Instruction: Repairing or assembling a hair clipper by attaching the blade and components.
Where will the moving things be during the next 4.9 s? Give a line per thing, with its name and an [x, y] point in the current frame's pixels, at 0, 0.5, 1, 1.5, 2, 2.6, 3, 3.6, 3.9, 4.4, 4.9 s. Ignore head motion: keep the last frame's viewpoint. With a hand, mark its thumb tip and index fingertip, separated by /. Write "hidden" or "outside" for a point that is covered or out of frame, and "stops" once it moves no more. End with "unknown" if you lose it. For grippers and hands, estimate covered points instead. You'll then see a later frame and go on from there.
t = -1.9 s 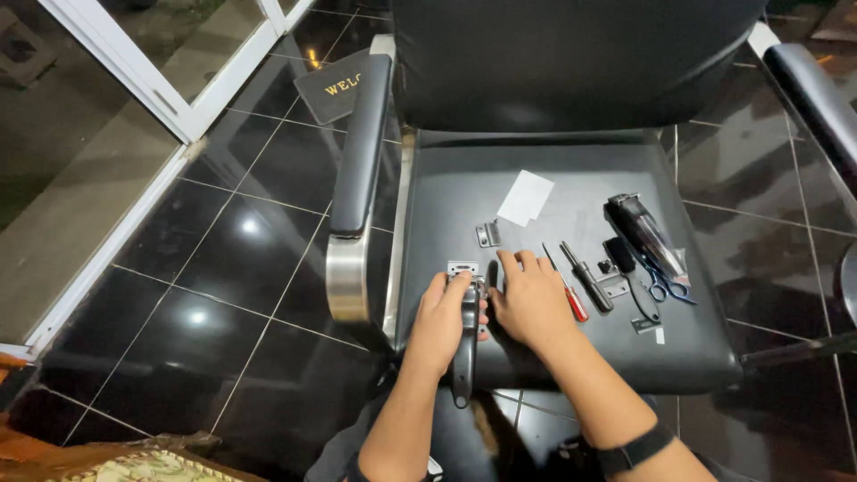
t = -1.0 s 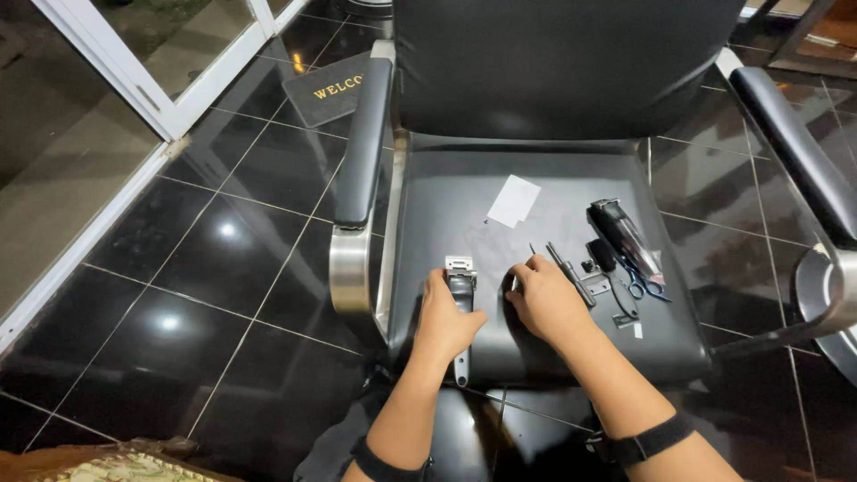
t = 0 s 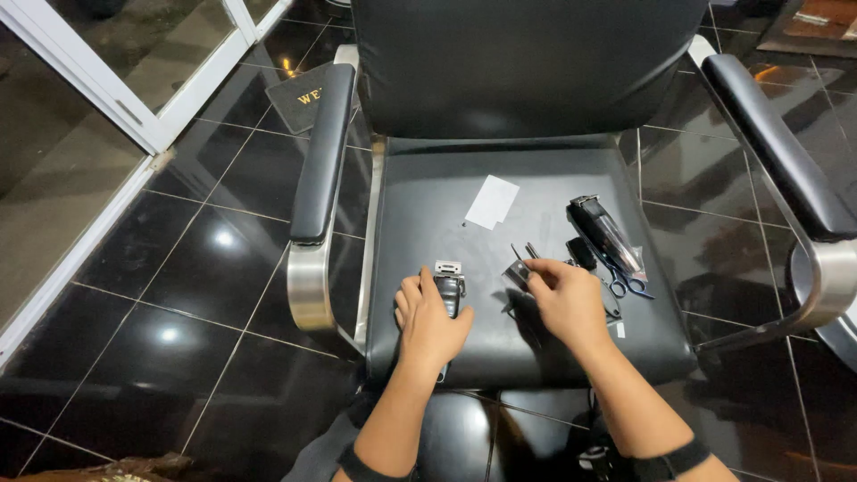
black hair clipper body: [449, 303] [495, 284] stops
dark metal clipper blade: [518, 274] [541, 321] [519, 314] [504, 308] [505, 310] [511, 313] [524, 323] [520, 321] [518, 323] [527, 338] [534, 349]
small black cleaning brush: [510, 311] [510, 311] [510, 311] [510, 311] [528, 318] [547, 310] [542, 317] [533, 342] [532, 344] [539, 338] [545, 327]
left hand: [467, 310]/[422, 268] [526, 336]/[520, 317] [506, 321]/[503, 316] [491, 314]/[489, 309] [494, 313]/[490, 309] [497, 319]/[494, 314] [510, 328]/[504, 325] [506, 324]/[502, 322] [507, 327]/[502, 325] [511, 338]/[510, 333] [520, 348]/[519, 341]
right hand: [532, 276]/[531, 263] [559, 321]/[551, 309] [546, 332]/[539, 318] [541, 316]/[543, 301] [531, 340]/[540, 326] [557, 332]/[562, 314] [553, 339]/[553, 319] [543, 371]/[535, 353] [541, 370]/[535, 351] [551, 357]/[546, 340] [561, 344]/[558, 327]

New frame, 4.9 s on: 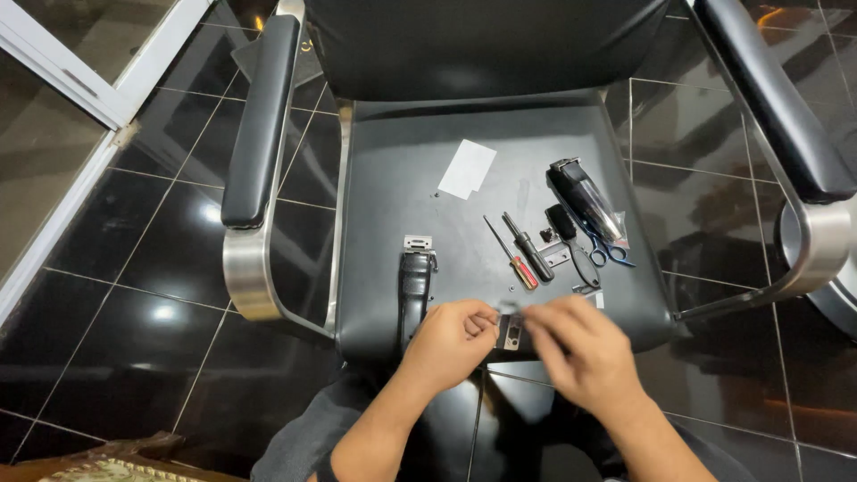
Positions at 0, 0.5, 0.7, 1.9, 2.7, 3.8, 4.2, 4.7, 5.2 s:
dark metal clipper blade: [509, 332] [503, 335] [504, 325] [508, 331] [499, 322] [516, 314] [510, 316] [505, 310] [505, 304]
small black cleaning brush: [514, 311] [532, 320] [542, 321] [536, 315] [528, 307] stops
left hand: [495, 330]/[494, 323] [487, 322]/[494, 320] [478, 295]/[491, 295] [503, 327]/[482, 338] [505, 316]/[504, 310] [505, 327]/[507, 316] [500, 321]/[502, 312] [497, 313]/[499, 305] [494, 308]/[493, 301]
right hand: [535, 326]/[532, 309] [513, 320]/[510, 333] [519, 321]/[519, 330] [559, 304]/[553, 310] [569, 296]/[553, 299] [549, 315]/[543, 303] [527, 340]/[519, 334] [527, 341]/[520, 333] [550, 320]/[543, 312]

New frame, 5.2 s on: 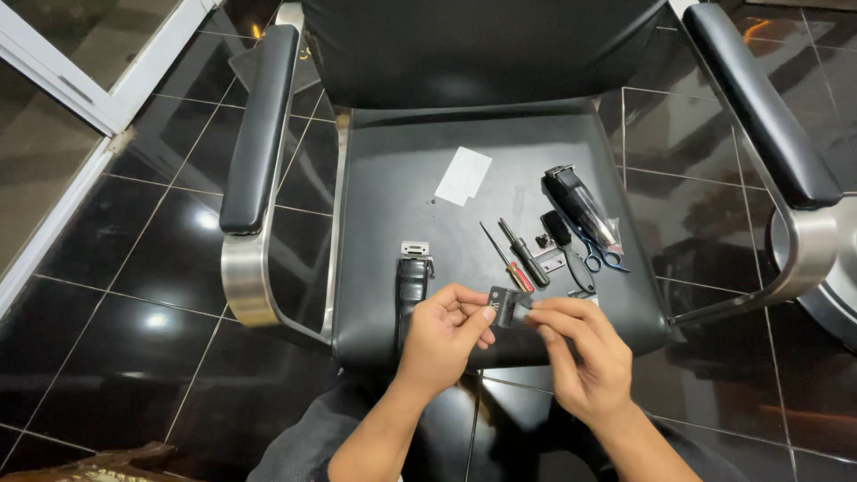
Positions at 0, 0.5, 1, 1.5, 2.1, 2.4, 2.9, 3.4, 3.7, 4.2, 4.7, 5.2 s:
black hair clipper body: [411, 292] [411, 292] [411, 292] [411, 292] [411, 292] [411, 292] [411, 292] [412, 282] [417, 279] [430, 286] [481, 335] [492, 343]
dark metal clipper blade: [501, 307] [500, 307] [511, 318] [504, 310] [472, 280] [458, 271] [493, 295] [541, 283] [528, 290] [520, 298] [514, 310] [501, 314]
small black cleaning brush: [522, 309] [517, 325] hidden hidden [504, 312] [492, 299] [473, 280] stops
left hand: [490, 311]/[489, 304] [488, 309]/[488, 305] [498, 326]/[505, 302] [490, 316]/[489, 304] [463, 293]/[457, 279] [455, 289]/[446, 270] [492, 311]/[477, 297] [440, 286]/[418, 248] [443, 287]/[395, 258] [443, 286]/[414, 256] [509, 326]/[479, 293] [524, 343]/[502, 305]
right hand: [545, 323]/[538, 314] [535, 336]/[528, 332] [525, 335]/[519, 327] [515, 352]/[507, 342] [527, 322]/[520, 305] [486, 321]/[470, 296] [512, 304]/[508, 292] [562, 288]/[556, 278] [548, 293]/[541, 283] [540, 298]/[531, 288] [530, 318]/[528, 290] [522, 320]/[531, 300]

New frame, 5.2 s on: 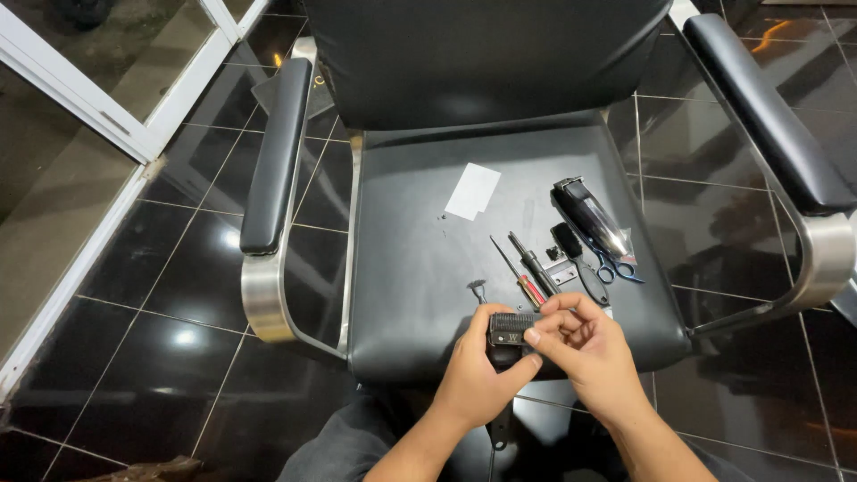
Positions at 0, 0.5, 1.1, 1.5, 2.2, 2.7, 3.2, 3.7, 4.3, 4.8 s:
black hair clipper body: [502, 359] [511, 377] [511, 371] [509, 369] [506, 373] [503, 375] [499, 379] [496, 380] [501, 380] [494, 381]
dark metal clipper blade: [512, 329] [511, 330] [506, 332] [503, 332] [508, 335] [506, 335] [510, 331] [535, 313] [522, 328] [505, 332]
left hand: [535, 358]/[512, 320] [510, 334]/[518, 324] [502, 330]/[517, 325] [502, 330]/[515, 332] [505, 332]/[517, 330] [504, 335]/[519, 329] [491, 330]/[519, 329] [482, 321]/[517, 322] [500, 329]/[516, 326] [478, 322]/[513, 322]
right hand: [533, 335]/[542, 315] [532, 335]/[537, 314] [527, 339]/[532, 317] [524, 341]/[527, 322] [525, 345]/[520, 320] [527, 345]/[521, 322] [530, 339]/[525, 316] [559, 312]/[553, 297] [544, 331]/[539, 310] [528, 338]/[528, 315]

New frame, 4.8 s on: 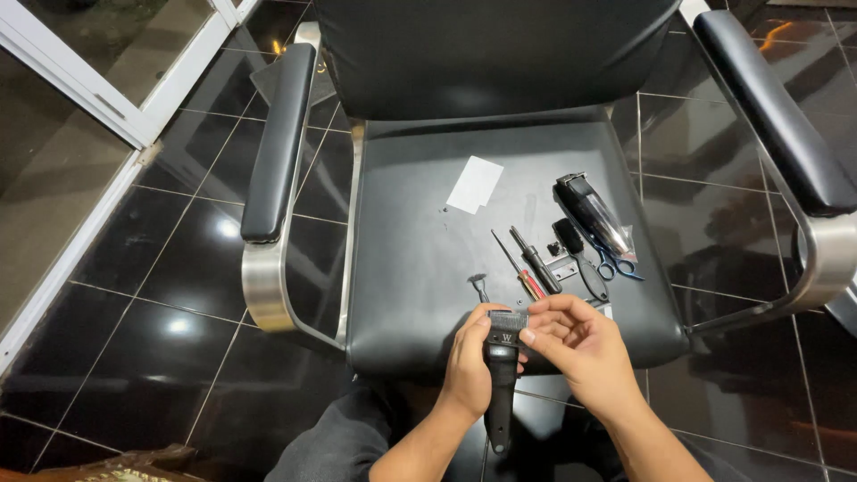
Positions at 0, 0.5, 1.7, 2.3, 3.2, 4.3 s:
black hair clipper body: [502, 376] [504, 375] [505, 369] [505, 367] [502, 366] [494, 359]
dark metal clipper blade: [506, 328] [507, 326] [503, 333] [501, 332] [497, 328] [488, 323]
tiny metal screw: hidden [519, 299] [519, 299] [519, 299] [519, 299] [512, 324]
left hand: [480, 317]/[514, 318] [492, 323]/[517, 319] [503, 329]/[515, 330] [499, 328]/[513, 329] [496, 321]/[509, 324] [485, 319]/[497, 316]
right hand: [530, 334]/[530, 311] [527, 332]/[529, 312] [525, 338]/[523, 322] stops

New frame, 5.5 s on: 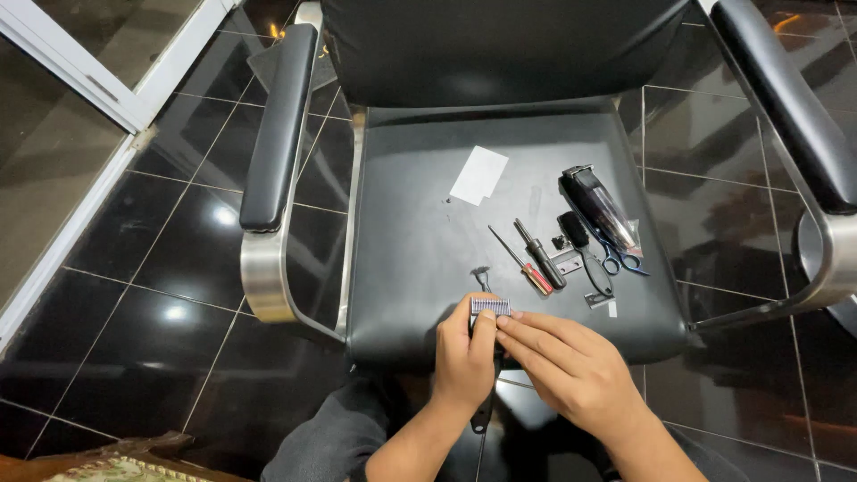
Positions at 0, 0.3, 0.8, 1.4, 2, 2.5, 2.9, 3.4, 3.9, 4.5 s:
black hair clipper body: [495, 360] [495, 356] [499, 358] [498, 358] [497, 357] [497, 358] [500, 357] [499, 355] [484, 346] [483, 346]
dark metal clipper blade: [490, 312] [488, 313] [492, 315] [491, 315] [492, 317] [490, 317] [493, 317] [492, 315] [502, 327] [500, 327]
black screwdriver: [541, 256] [541, 256] [541, 256] [541, 256] [541, 256] [538, 259] [542, 257] [655, 285] [600, 365] [580, 368]
tiny metal screw: [504, 322] [500, 323] [504, 327] [504, 326] [504, 327] [503, 330] [505, 331] [505, 328] [516, 342] hidden
left hand: [487, 312]/[500, 309] [486, 311]/[501, 311] [489, 312]/[501, 310] [490, 313]/[504, 314] [487, 313]/[505, 313] [487, 314]/[506, 315] [487, 315]/[507, 314] [487, 314]/[504, 313] [502, 327]/[510, 313] [500, 327]/[509, 313]
right hand: [520, 351]/[504, 329] [529, 341]/[522, 322] [518, 346]/[511, 325] [520, 344]/[516, 324] [553, 287]/[557, 270] [559, 293]/[559, 266] [560, 279]/[566, 263] [704, 289]/[696, 277] [640, 390]/[658, 346] [592, 386]/[609, 354]

